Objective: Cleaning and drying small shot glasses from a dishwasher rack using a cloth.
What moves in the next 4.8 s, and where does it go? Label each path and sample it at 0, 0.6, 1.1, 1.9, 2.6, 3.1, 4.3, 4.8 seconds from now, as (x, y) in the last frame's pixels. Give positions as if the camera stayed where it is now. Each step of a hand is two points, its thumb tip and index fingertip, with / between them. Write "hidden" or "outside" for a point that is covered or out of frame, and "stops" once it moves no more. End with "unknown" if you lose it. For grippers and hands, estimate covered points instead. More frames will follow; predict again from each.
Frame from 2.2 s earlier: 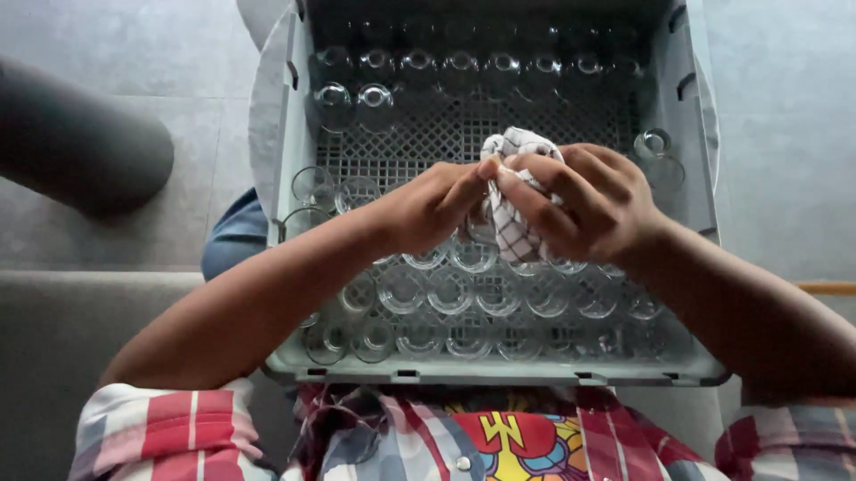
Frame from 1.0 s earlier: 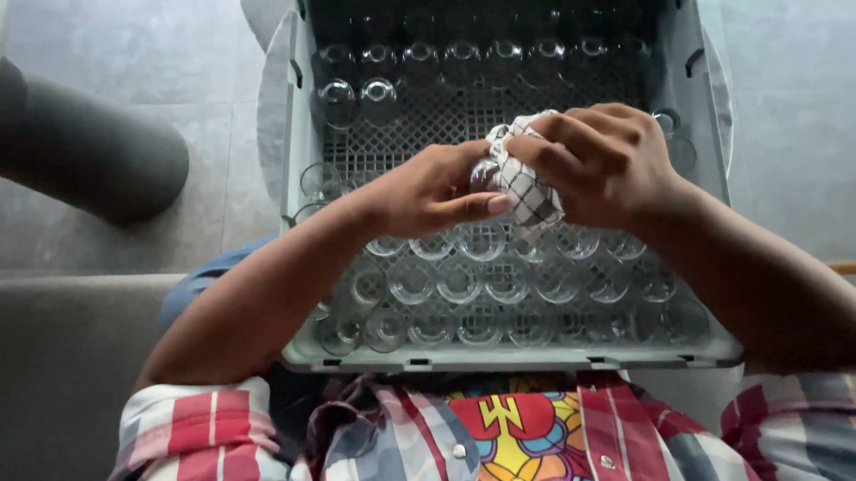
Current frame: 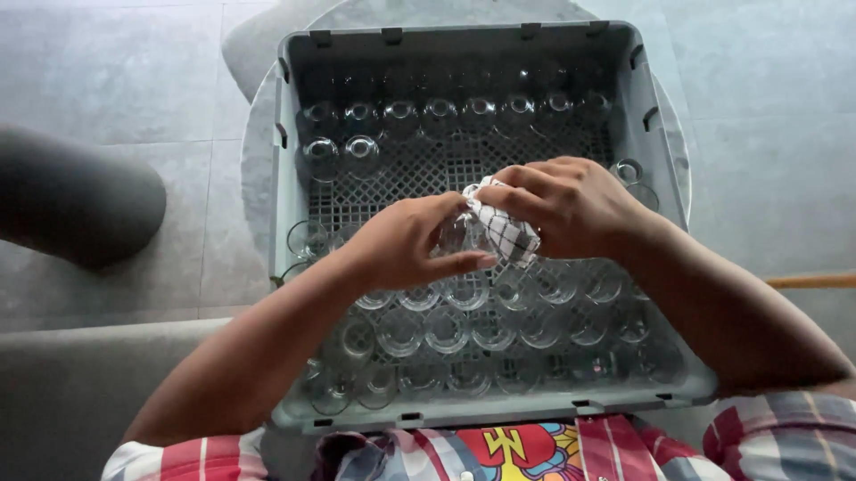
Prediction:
clear shot glass: (471, 234) (461, 242) (463, 253) (469, 241) (460, 234) (488, 247) (466, 175) (489, 187)
white checkered cloth: (506, 224) (495, 229) (494, 231) (509, 230) (502, 213) (521, 238) (525, 177) (529, 206)
left hand: (488, 262)/(474, 216) (489, 275)/(469, 214) (487, 282)/(470, 223) (484, 273)/(466, 218) (490, 262)/(474, 215) (479, 228)/(495, 194) (493, 213)/(440, 124) (503, 214)/(475, 138)
right hand: (500, 225)/(486, 199) (511, 224)/(476, 208) (505, 226)/(480, 215) (508, 232)/(491, 200) (494, 237)/(486, 195) (489, 214)/(489, 209) (543, 172)/(557, 128) (543, 181)/(540, 152)

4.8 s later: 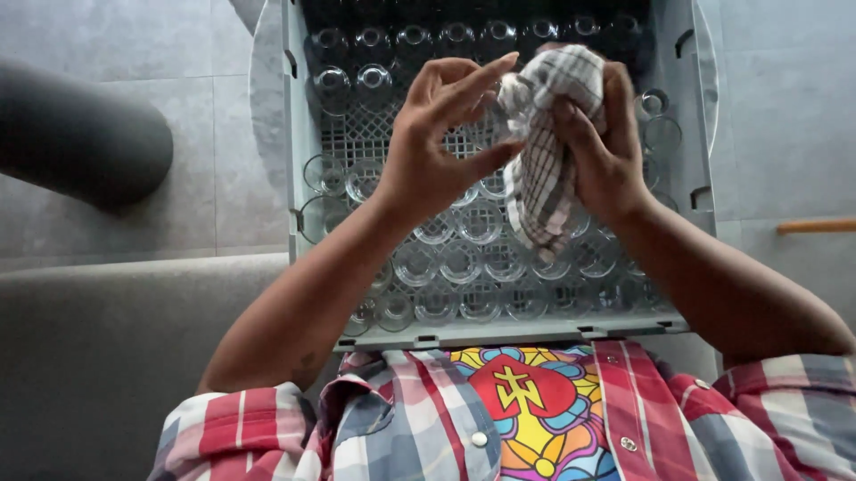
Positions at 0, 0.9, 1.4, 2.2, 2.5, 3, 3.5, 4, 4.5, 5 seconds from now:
clear shot glass: (508, 114) (538, 155) (524, 129) (480, 77) (486, 89) (480, 92) (482, 97) (476, 99) (480, 92) (481, 84)
white checkered cloth: (548, 134) (548, 184) (567, 163) (536, 107) (541, 114) (529, 126) (509, 153) (530, 127) (530, 126) (526, 131)
left hand: (521, 142)/(497, 58) (539, 174)/(547, 127) (531, 175)/(533, 135) (448, 67)/(454, 64) (466, 78)/(461, 87) (469, 83)/(452, 99) (475, 85)/(451, 96) (487, 103)/(457, 95) (491, 110)/(454, 91) (450, 75)/(453, 89)
right hand: (565, 106)/(564, 75) (537, 126)/(526, 122) (591, 125)/(520, 122) (525, 131)/(546, 84) (534, 117)/(557, 85) (519, 132)/(533, 93) (506, 151)/(517, 110) (517, 126)/(534, 87) (519, 136)/(536, 96) (513, 137)/(525, 104)

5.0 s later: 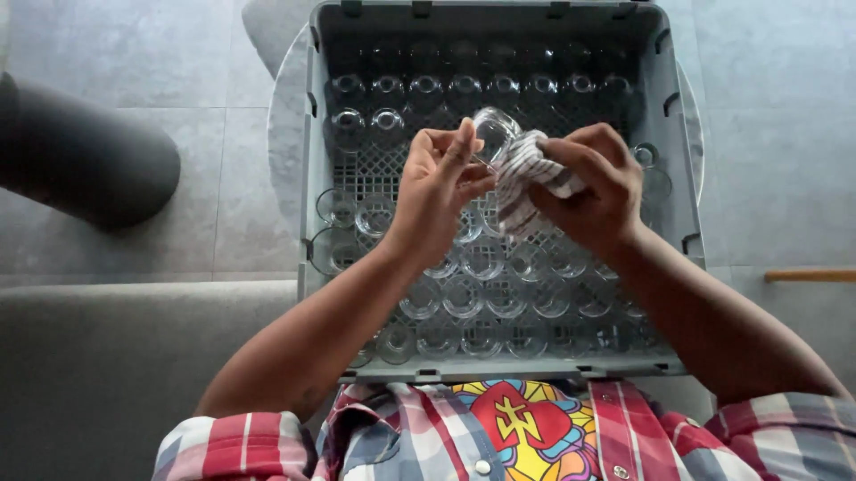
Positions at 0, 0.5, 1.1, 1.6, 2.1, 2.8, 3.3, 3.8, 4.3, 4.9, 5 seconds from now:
clear shot glass: (492, 138) (494, 135) (496, 138) (501, 140) (504, 144) (500, 153) (502, 172) (504, 177) (508, 184) stops
white checkered cloth: (531, 180) (517, 190) (529, 188) (532, 187) (535, 194) (531, 184) (538, 192) (532, 204) (533, 197) (565, 230) (574, 235)
left hand: (466, 130)/(466, 140) (463, 124)/(462, 133) (481, 139)/(467, 136) (504, 175)/(472, 138) (502, 186)/(475, 139) (478, 148)/(474, 139) (489, 165)/(488, 170) (493, 175)/(487, 171) (499, 179)/(496, 178) (530, 224)/(535, 224) (537, 237)/(543, 240)
right hand: (519, 184)/(532, 156) (519, 187)/(533, 161) (522, 179)/(541, 156) (526, 180)/(552, 153) (527, 195)/(547, 157) (527, 197)/(547, 144) (536, 175)/(538, 145) (539, 175)/(518, 142) (552, 188)/(527, 147) (521, 165)/(498, 161) (511, 171)/(491, 163)

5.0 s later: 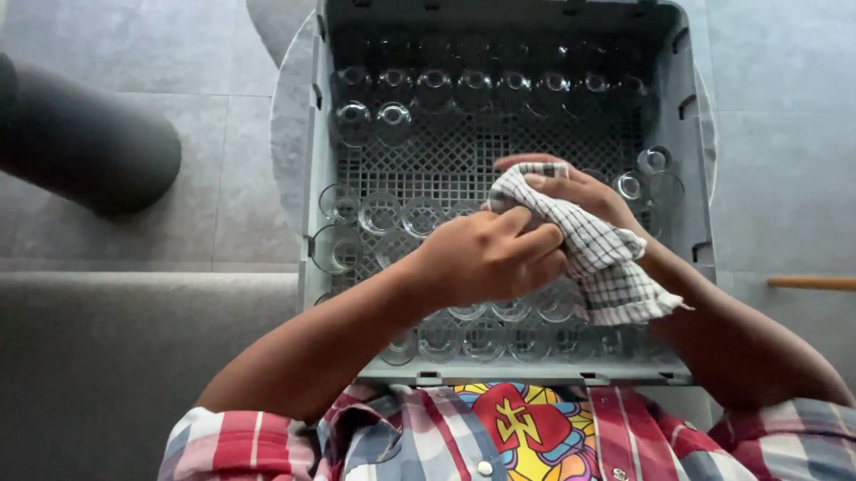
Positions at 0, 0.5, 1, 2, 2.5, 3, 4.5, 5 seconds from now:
clear shot glass: (523, 192) (525, 194) (539, 213) (489, 144) (466, 113) (482, 153) (453, 119) (442, 110)
white checkered cloth: (586, 243) (547, 206) (562, 219) (559, 274) (581, 167) (527, 181) (503, 200) (530, 194)
left hand: (547, 243)/(553, 247) (516, 192)/(510, 181) (532, 198)/(528, 193) (547, 242)/(525, 260) (450, 126)/(432, 138) (476, 160)/(455, 167) (429, 113)/(424, 124) (414, 103)/(407, 119)
right hand: (523, 175)/(502, 166) (502, 278)/(536, 172) (519, 264)/(549, 169) (537, 306)/(496, 217) (603, 125)/(606, 129) (546, 228)/(539, 181) (509, 230)/(544, 199) (585, 187)/(578, 167)

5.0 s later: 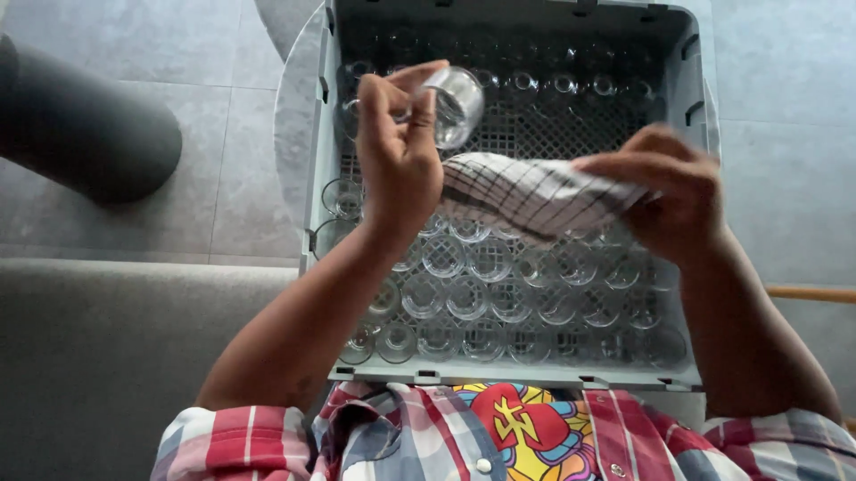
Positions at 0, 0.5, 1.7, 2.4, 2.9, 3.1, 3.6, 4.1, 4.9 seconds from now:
clear shot glass: (449, 107) (470, 116) hidden (540, 204) hidden hidden hidden (546, 205) (562, 195)
white checkered cloth: (535, 195) (657, 262) (514, 160) (564, 190) (531, 181) (530, 192) (581, 171) (563, 205) (560, 233)
left hand: (422, 99)/(414, 115) (450, 109)/(437, 117) (497, 167)/(500, 147) (529, 203)/(527, 194) (522, 205)/(522, 198) (529, 216)/(523, 215) (540, 208)/(577, 190) (529, 219)/(576, 193) (553, 243)/(541, 171)
right hand: (589, 190)/(583, 170) (750, 202)/(760, 174) (597, 237)/(560, 179) (543, 219)/(558, 158) (524, 212)/(524, 152) (517, 219)/(525, 153) (572, 168)/(579, 145) (563, 177)/(580, 139) (542, 213)/(573, 144)

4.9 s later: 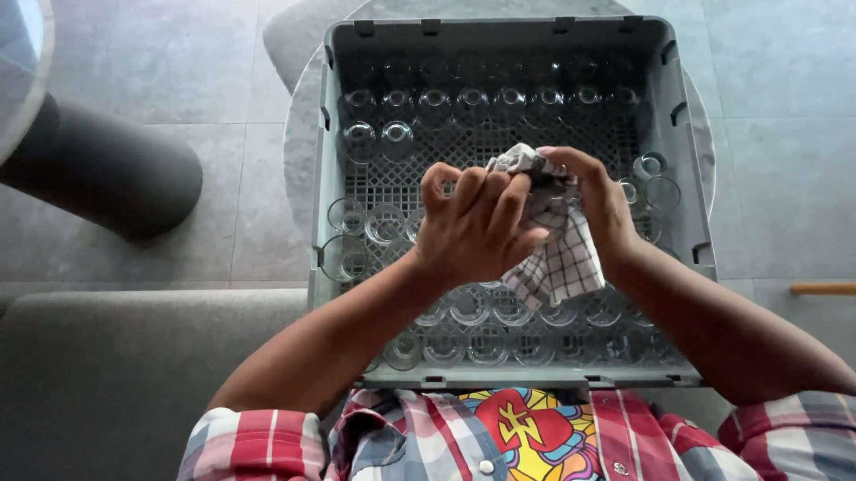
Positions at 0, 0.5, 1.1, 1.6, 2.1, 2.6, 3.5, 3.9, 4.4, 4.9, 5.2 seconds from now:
clear shot glass: (551, 198) (504, 182) (506, 167) (506, 162) (488, 193) (498, 195) (504, 172) (502, 166) (513, 189) hidden hidden
white checkered cloth: (552, 234) (536, 206) (533, 186) (539, 156) (539, 159) (537, 167) (544, 135) (549, 167) (538, 164) (542, 145) (538, 144)
left hand: (543, 243)/(527, 176) (480, 155)/(510, 180) (476, 146)/(506, 148) (483, 152)/(502, 124) (525, 196)/(513, 141) (536, 215)/(534, 160) (520, 200)/(521, 139) (522, 201)/(519, 136) (533, 216)/(538, 163) (524, 203)/(537, 172) (516, 189)/(530, 157)
right hand: (535, 217)/(560, 150) (535, 185)/(554, 143) (556, 181)/(548, 132) (516, 224)/(538, 188) (514, 227)/(531, 196) (532, 224)/(537, 195) (524, 207)/(538, 191) (623, 183)/(569, 192) (564, 194)/(582, 168) (516, 202)/(528, 171) (544, 184)/(542, 150)

